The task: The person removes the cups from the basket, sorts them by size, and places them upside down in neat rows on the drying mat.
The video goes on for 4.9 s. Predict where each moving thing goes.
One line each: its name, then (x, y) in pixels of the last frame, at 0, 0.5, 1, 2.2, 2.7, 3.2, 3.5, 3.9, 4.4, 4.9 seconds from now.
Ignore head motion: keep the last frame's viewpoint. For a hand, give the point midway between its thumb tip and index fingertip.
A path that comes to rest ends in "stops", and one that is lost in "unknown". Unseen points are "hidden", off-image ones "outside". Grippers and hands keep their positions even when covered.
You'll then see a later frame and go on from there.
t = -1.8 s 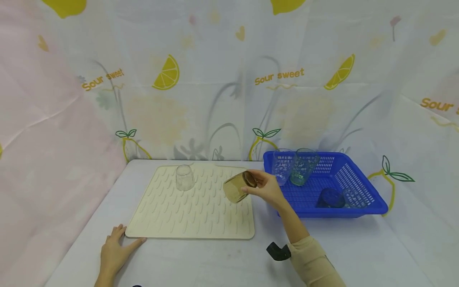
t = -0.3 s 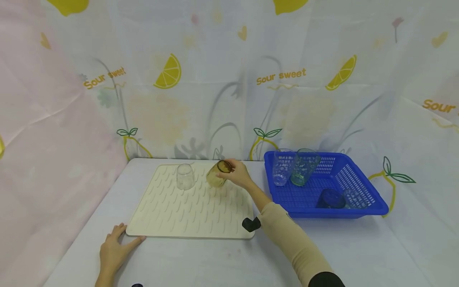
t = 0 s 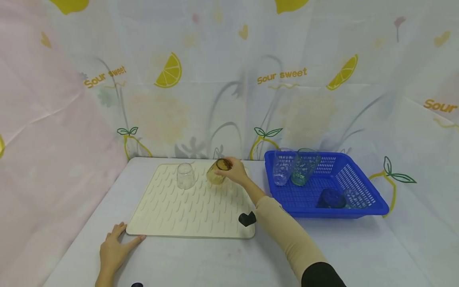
amber glass cup: (218, 171) (211, 172) (206, 176) stops
right hand: (215, 165) (208, 166) (201, 170) (202, 172) (199, 170) (198, 170) (200, 169) (200, 169) (200, 169) (207, 170)

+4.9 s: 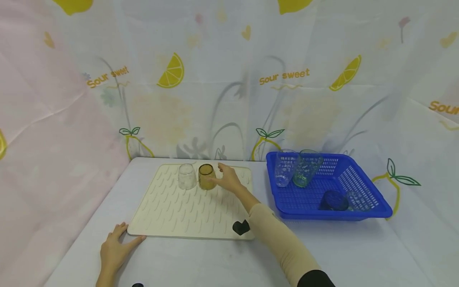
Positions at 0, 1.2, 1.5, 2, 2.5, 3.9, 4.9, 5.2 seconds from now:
right hand: (209, 171) (245, 186) (253, 188) (278, 191) (302, 193) (332, 194) (328, 199) (324, 197)

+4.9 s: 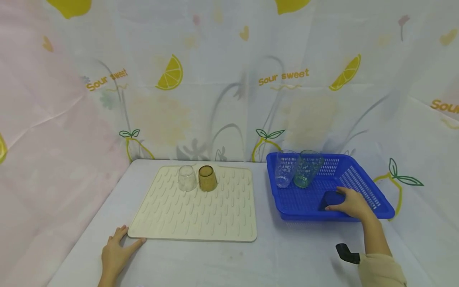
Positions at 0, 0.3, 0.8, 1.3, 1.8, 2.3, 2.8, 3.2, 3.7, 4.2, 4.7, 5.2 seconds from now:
smoky gray glass cup: (332, 201) (328, 199) (323, 199) (319, 194) (320, 188) (317, 182) (309, 181) (308, 183) (302, 185) (290, 186) (269, 187) (256, 190)
right hand: (329, 200) (325, 198) (321, 201) (319, 192) (319, 181) (315, 177) (307, 177) (304, 179) (296, 181) (285, 180) (262, 182) (250, 185)

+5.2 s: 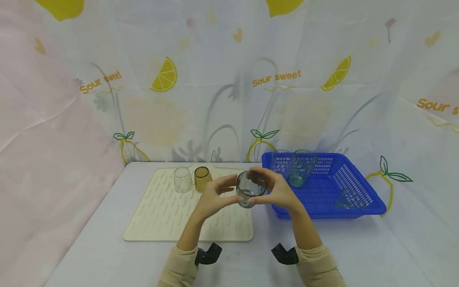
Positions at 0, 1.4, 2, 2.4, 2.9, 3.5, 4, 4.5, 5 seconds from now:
smoky gray glass cup: (250, 188) (243, 190) (244, 190) (245, 187) (251, 187) (250, 191) (249, 189) (250, 182) (247, 175)
left hand: (236, 187) (240, 185) (240, 186) (234, 186) (233, 188) (240, 201) (227, 202) (183, 221) (137, 230)
right hand: (245, 185) (242, 196) (237, 202) (246, 198) (255, 188) (254, 186) (252, 182) (253, 176) (250, 169)

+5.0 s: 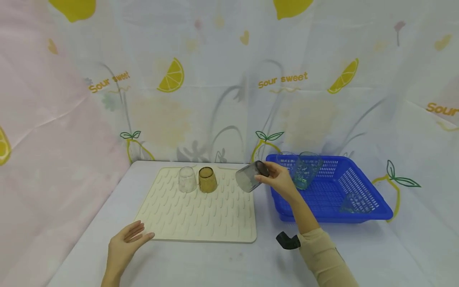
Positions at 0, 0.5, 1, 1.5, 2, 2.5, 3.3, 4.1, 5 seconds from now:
smoky gray glass cup: (251, 176) (247, 169) (244, 166) (235, 166) (232, 170) (230, 175) (226, 178) stops
left hand: (141, 228) (127, 238) (131, 234) stops
right hand: (254, 171) (249, 164) (244, 160) (233, 160) (227, 165) (224, 170) (220, 171) (230, 165) (258, 178)

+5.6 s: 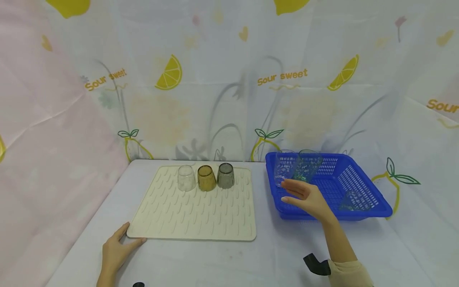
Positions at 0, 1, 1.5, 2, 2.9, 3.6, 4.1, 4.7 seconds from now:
short clear bluish glass cup: (354, 201) (354, 201) (354, 201) (354, 201) (353, 199) (349, 200) (342, 194) (345, 188)
right hand: (281, 191) (332, 202) (346, 199) (351, 198) (352, 199) (348, 201) (342, 191) (346, 183)

